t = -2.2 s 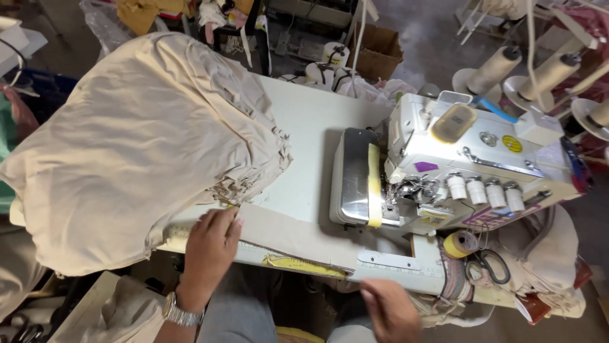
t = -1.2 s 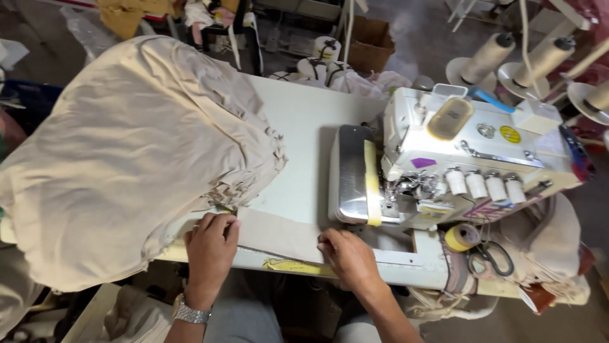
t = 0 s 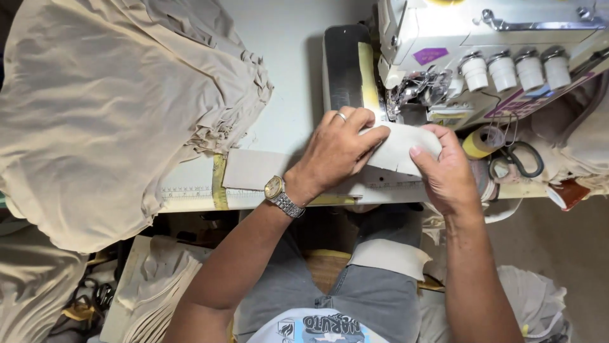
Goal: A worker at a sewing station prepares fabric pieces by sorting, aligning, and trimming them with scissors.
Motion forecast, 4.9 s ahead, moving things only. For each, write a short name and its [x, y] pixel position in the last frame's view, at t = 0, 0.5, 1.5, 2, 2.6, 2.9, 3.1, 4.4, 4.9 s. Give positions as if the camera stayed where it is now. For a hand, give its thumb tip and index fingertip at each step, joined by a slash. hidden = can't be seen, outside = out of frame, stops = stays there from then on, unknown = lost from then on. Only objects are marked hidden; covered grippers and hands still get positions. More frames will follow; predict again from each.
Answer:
beige fabric strip: [395, 148] [391, 135] [397, 228] [386, 263] stops
beige fabric strip: [262, 170] [262, 170] [262, 170] [262, 170] [269, 177] [289, 185] [321, 167] [378, 126] [357, 53]
left hand: [380, 140]/[383, 131] [373, 130]/[374, 123] [389, 227]/[388, 222] [348, 266]/[353, 245] [226, 170]/[220, 168] [313, 216]/[316, 212] [294, 196]/[300, 179] [377, 104]/[377, 91] [347, 36]/[341, 36]
right hand: [411, 146]/[423, 128] [420, 132]/[436, 117] [394, 233]/[392, 205] [439, 277]/[452, 269] [332, 179]/[338, 170] [338, 184]/[336, 160] [368, 183]/[369, 172] [411, 117]/[441, 117] [415, 175]/[426, 165]

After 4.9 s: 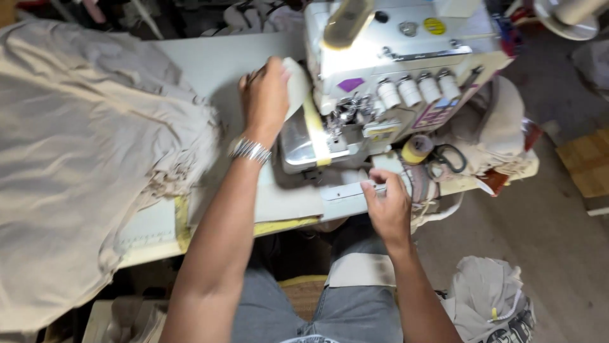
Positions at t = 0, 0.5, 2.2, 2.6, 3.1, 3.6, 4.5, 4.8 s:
beige fabric strip: [293, 88] [366, 270] hidden hidden [350, 261] [350, 261] hidden hidden
beige fabric strip: [271, 200] [271, 200] [240, 193] [288, 140] [347, 154] [325, 141] [366, 273] [355, 266]
left hand: [286, 74]/[281, 75] [352, 278]/[356, 255] [263, 193]/[267, 181] [224, 121]/[227, 99] [329, 150]/[328, 143] [317, 117]/[316, 115] [345, 282]/[351, 256] [323, 266]/[326, 250]
right hand: [365, 183]/[373, 173] [397, 252]/[394, 249] unknown

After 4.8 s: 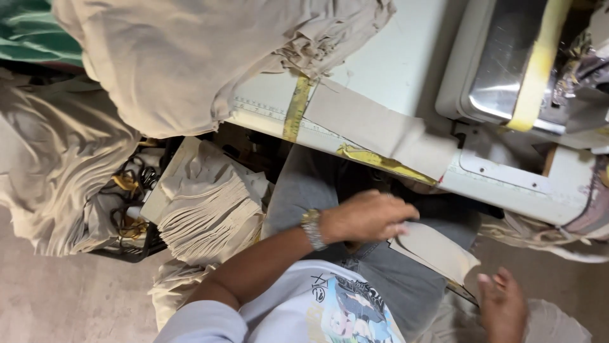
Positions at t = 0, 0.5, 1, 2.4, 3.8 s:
beige fabric strip: [381, 131] [409, 136] [589, 153] [575, 90] [439, 245]
left hand: [408, 235]/[418, 219] [387, 120]/[381, 110] [505, 108]/[543, 102] [531, 72]/[547, 62] [360, 209]/[369, 202]
right hand: [483, 277]/[500, 271] [425, 148]/[445, 124] [574, 148]/[591, 141] [581, 111]/outside [446, 255]/[473, 232]

